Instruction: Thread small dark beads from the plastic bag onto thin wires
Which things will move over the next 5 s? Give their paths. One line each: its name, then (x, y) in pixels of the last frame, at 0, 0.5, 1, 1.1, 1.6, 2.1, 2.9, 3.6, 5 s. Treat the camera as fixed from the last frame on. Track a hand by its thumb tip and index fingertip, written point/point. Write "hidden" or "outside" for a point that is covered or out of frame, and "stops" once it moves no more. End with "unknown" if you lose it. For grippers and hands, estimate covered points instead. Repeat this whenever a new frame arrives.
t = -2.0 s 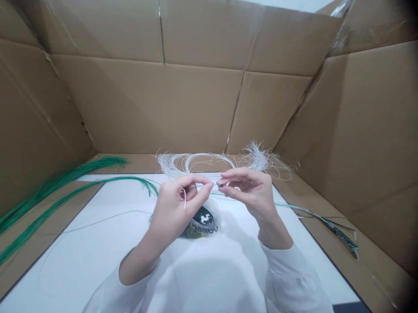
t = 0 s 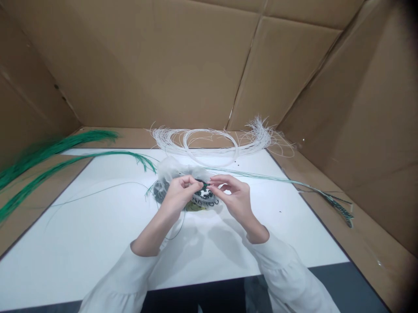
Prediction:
left hand: (205, 182)/(195, 191) (205, 183)/(194, 190) (204, 183)/(192, 190) (204, 183)/(193, 190) (203, 183)/(192, 189) (204, 183)/(193, 190) (205, 182)/(195, 189) (205, 184)/(196, 190) (198, 176)/(196, 189)

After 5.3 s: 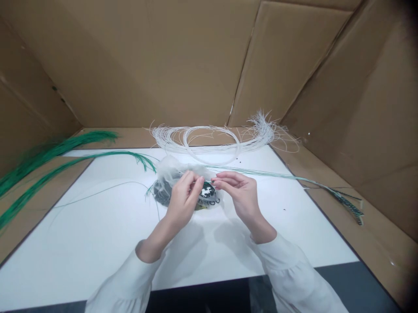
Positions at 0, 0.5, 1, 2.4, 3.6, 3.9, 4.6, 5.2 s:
left hand: (201, 178)/(199, 191) (202, 179)/(202, 191) (202, 179)/(202, 191) (204, 181)/(201, 192) (198, 179)/(199, 182) (205, 180)/(205, 183) (196, 172)/(197, 173) (194, 175)/(197, 174)
right hand: (214, 182)/(217, 177) (214, 183)/(217, 177) (213, 183)/(217, 177) (213, 183)/(217, 176) (222, 176)/(225, 171) (223, 173)/(226, 168) (206, 187)/(204, 190) (206, 184)/(204, 187)

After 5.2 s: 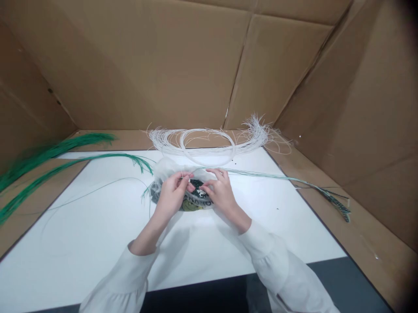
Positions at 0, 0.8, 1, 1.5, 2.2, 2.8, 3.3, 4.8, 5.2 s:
left hand: (190, 176)/(194, 176) (197, 176)/(206, 175) (197, 180)/(207, 180) (199, 181)/(204, 181) (196, 178)/(199, 178) (203, 184)/(205, 185) (204, 185)/(206, 187) stops
right hand: (202, 185)/(201, 188) (210, 179)/(209, 179) (212, 179)/(211, 179) (213, 179)/(212, 179) (210, 181)/(208, 182) (213, 182)/(212, 177) (212, 184)/(214, 180) (212, 187)/(213, 183) (212, 187)/(212, 183)

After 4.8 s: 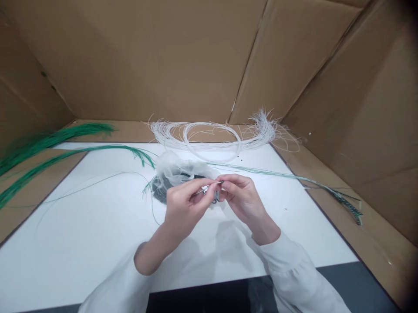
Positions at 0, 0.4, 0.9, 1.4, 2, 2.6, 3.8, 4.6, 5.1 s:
left hand: (214, 186)/(216, 186) (212, 185)/(215, 185) (212, 186)/(216, 185) (211, 185)/(215, 186) (211, 183)/(217, 187) (213, 187)/(211, 189) (205, 175)/(202, 179) (210, 178)/(207, 181) (211, 182)/(211, 184)
right hand: (221, 185)/(221, 180) (220, 184)/(220, 180) (219, 185)/(218, 180) (219, 185)/(217, 181) (218, 185)/(217, 182) (217, 188)/(218, 191) (210, 181)/(207, 182) (220, 180)/(217, 173) (221, 182)/(220, 178)

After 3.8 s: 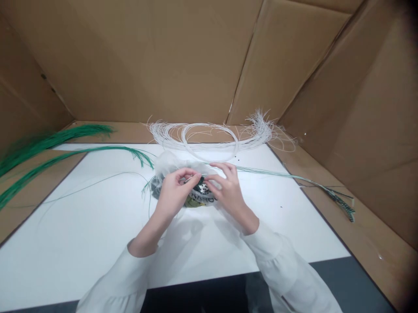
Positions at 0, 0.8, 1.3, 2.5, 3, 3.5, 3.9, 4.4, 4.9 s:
left hand: (202, 174)/(199, 178) (207, 177)/(204, 180) (208, 181)/(207, 182) (210, 182)/(210, 185) stops
right hand: (208, 180)/(205, 181) (216, 178)/(213, 172) (217, 180)/(216, 177) (217, 182)/(217, 179) (217, 182)/(217, 179) (217, 182)/(218, 178) (216, 183)/(218, 179) (215, 183)/(216, 180) (215, 182)/(214, 182)

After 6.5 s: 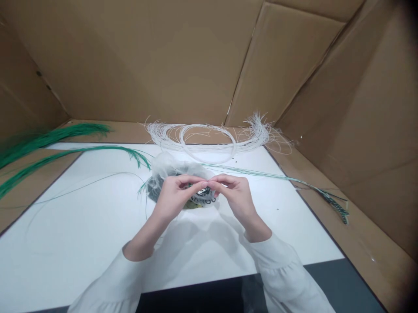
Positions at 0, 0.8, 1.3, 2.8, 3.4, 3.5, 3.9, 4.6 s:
left hand: (206, 184)/(207, 184) (194, 174)/(196, 177) (197, 175)/(197, 178) (208, 184)/(209, 184) (207, 184)/(208, 185) (206, 184)/(207, 185) stops
right hand: (208, 182)/(208, 184) (206, 188)/(203, 192) (208, 179)/(207, 179) (212, 188)/(218, 176) (210, 187)/(218, 178) (210, 187)/(217, 178) (210, 185)/(217, 177) (210, 185)/(212, 180)

